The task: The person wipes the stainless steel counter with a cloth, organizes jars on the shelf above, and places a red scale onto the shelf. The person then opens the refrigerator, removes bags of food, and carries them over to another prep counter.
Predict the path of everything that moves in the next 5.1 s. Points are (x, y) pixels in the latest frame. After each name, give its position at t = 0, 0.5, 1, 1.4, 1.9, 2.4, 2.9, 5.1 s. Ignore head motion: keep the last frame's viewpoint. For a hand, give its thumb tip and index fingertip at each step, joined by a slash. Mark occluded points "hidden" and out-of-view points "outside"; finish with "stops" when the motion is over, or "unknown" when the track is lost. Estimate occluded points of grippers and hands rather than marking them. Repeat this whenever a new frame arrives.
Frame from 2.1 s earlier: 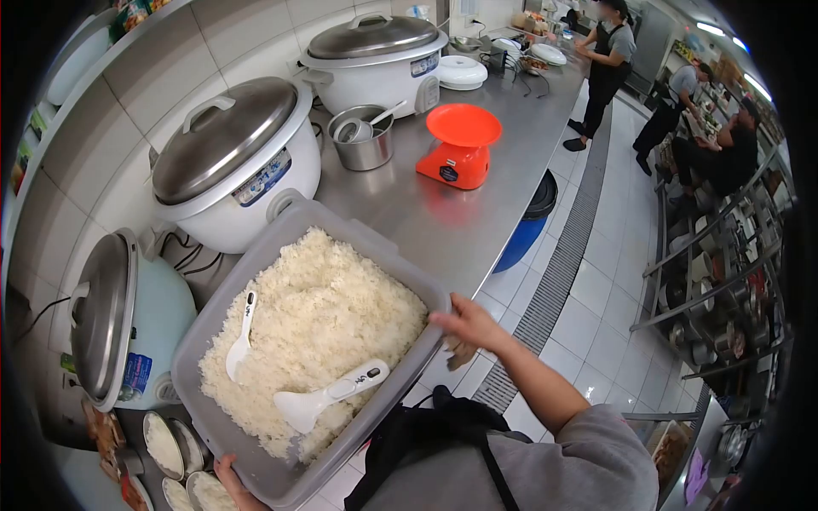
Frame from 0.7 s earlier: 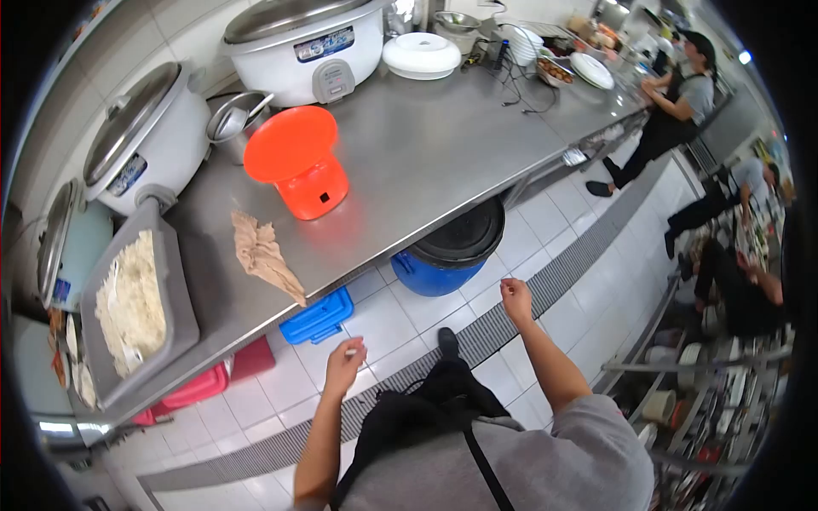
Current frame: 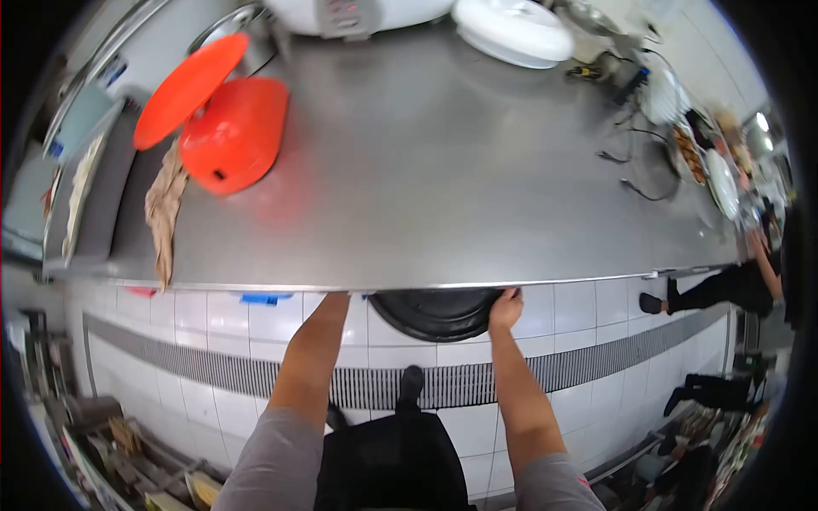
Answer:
beige wiping cloth: (165, 207) (165, 207) (165, 207) (218, 242) (363, 107) (491, 79) (537, 127) (537, 127)
blue barrel with black lid: (435, 312) (395, 314) (334, 329) (328, 335) (328, 335) (328, 335) (328, 335) hidden
left hand: (373, 260)/(363, 248) (331, 325)/(327, 319) (178, 278)/(176, 263) (206, 242)/(215, 227) (221, 248)/(221, 230) (166, 329)/(164, 320) (141, 258)/(136, 266) unknown
right hand: (513, 282)/(516, 287) (475, 277)/(474, 277) (399, 309)/(415, 302) (314, 376)/(321, 344) (347, 104)/(355, 81) (480, 81)/(499, 65) (392, 329)/(407, 322) unknown

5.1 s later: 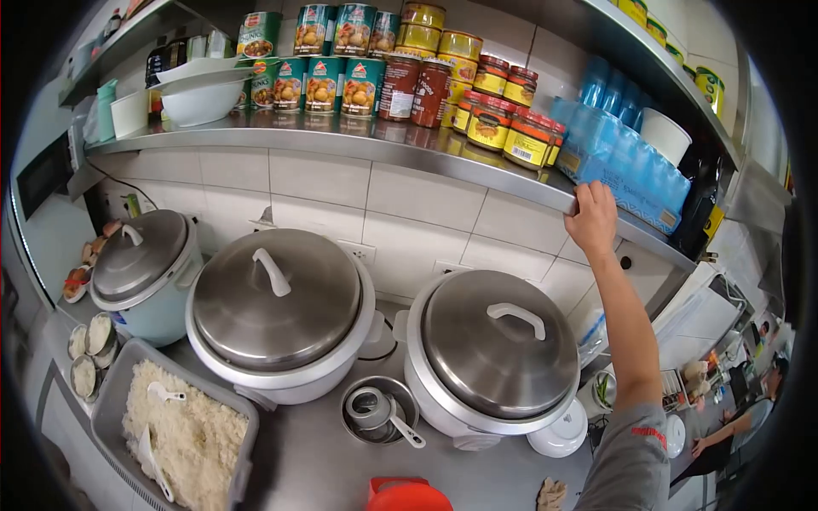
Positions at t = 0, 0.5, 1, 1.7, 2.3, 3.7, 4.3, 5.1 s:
red-lidded sauce jar with yellow label: (528, 139) (528, 139) (528, 129) (580, 67) (522, 89) (423, 106) stops
red-lidded sauce jar with yellow label: (489, 123) (489, 123) (489, 123) (489, 123) (489, 123) (489, 123) (501, 137) (465, 119)
red-lidded sauce jar with yellow label: (552, 143) (552, 143) (552, 143) (552, 143) (552, 143) (552, 143) (552, 143) (543, 128)

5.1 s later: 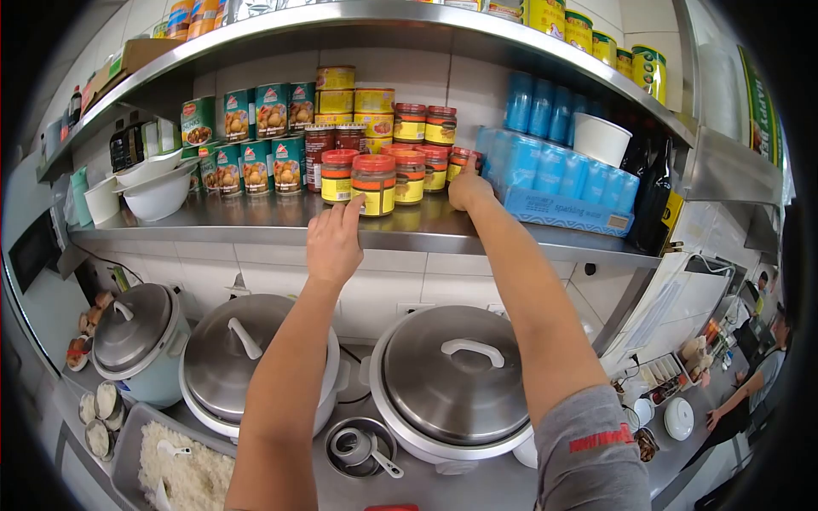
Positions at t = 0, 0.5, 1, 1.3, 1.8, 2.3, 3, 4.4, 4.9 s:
left hand: (349, 230)/(360, 198) (349, 229)/(358, 207) (351, 228)/(354, 222) stops
right hand: (458, 191)/(461, 183) (459, 166)/(458, 156) (458, 179)/(458, 160) (456, 185)/(457, 170) (461, 183)/(462, 171) (458, 174)/(458, 175) (458, 174)/(459, 174) (458, 194)/(459, 193) (363, 194)/(400, 157)

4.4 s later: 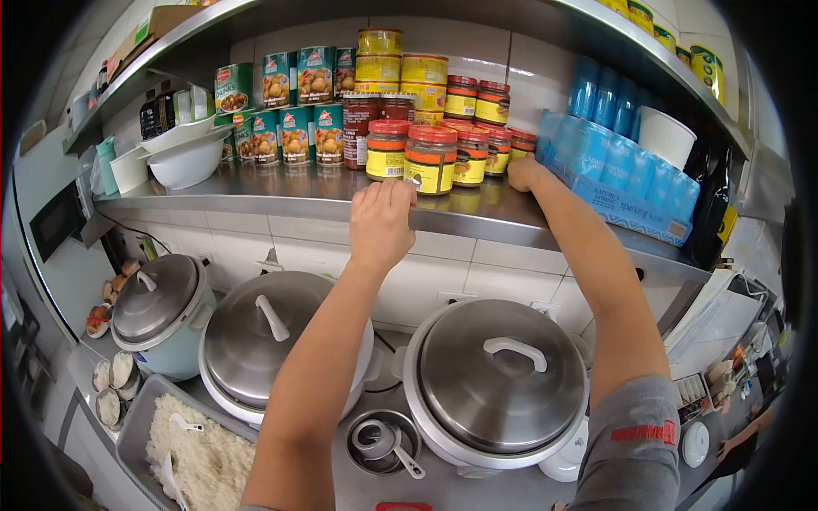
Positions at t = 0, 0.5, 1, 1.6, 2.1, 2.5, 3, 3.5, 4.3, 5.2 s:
red-lidded sauce jar with yellow label: (387, 149) (387, 149) (387, 149) (387, 149) (387, 149) (387, 149) (387, 149) (387, 149) (387, 150) (515, 106)
red-lidded sauce jar with yellow label: (431, 160) (430, 158) (512, 136) (523, 111) (525, 110) (525, 110) (525, 110) (525, 110) (525, 110) hidden
red-lidded sauce jar with yellow label: (470, 157) (470, 157) (470, 157) (470, 157) (470, 157) (470, 157) (492, 153) stops
red-lidded sauce jar with yellow label: (496, 151) (496, 151) (496, 151) (496, 151) (498, 156) (519, 157) (526, 159) stops
right hand: (516, 179)/(516, 179) (420, 167)/(463, 129) (496, 147)/(539, 116) (522, 120)/(530, 118) (486, 147)/(478, 129) (519, 149)/(516, 132) (490, 165)/(485, 125) (464, 157)/(445, 142) (370, 163)/(394, 120) (506, 121)/(525, 99)

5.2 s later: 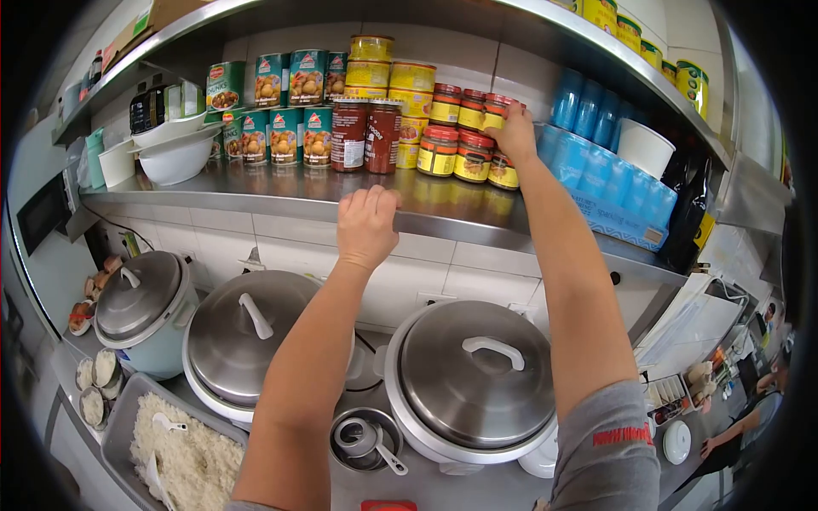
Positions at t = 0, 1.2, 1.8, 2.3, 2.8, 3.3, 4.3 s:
red kitchen scale: (389, 506) (389, 506) outside outside (369, 500) (539, 342) (487, 167)
left hand: (385, 218)/(394, 202) outside outside outside/(348, 510) outside/(329, 496) (370, 510)/(353, 466) outside
right hand: (489, 130)/(508, 109) outside outside (360, 506)/(362, 484) (374, 478)/(371, 458) (565, 411)/(539, 376) (494, 235)/(508, 206)

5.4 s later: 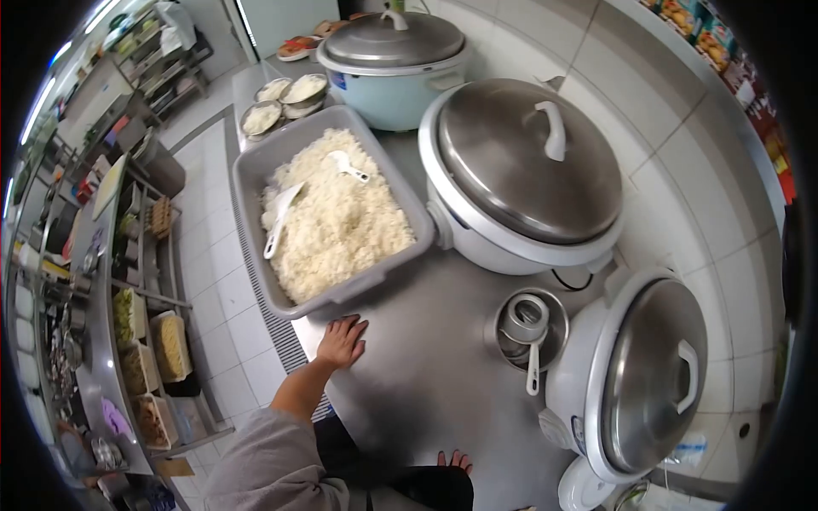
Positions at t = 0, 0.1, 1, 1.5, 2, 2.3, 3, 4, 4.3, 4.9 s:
beige wiping cloth: outside outside outside outside outside (536, 504) (455, 432) (424, 456) stops
left hand: (363, 345)/(364, 323) (363, 342)/(365, 321) (361, 347)/(373, 331) (353, 354)/(362, 340) (360, 442)/(370, 433) (388, 453)/(392, 442) (386, 452)/(391, 440) (159, 333)/(156, 325) (172, 268)/(170, 260) unknown
right hand: (432, 469)/(442, 454) (431, 465)/(442, 451) (437, 473)/(458, 467) (373, 463)/(389, 466) outside outside (441, 441)/(460, 427) (282, 397)/(281, 391) (237, 296)/(235, 289) unknown

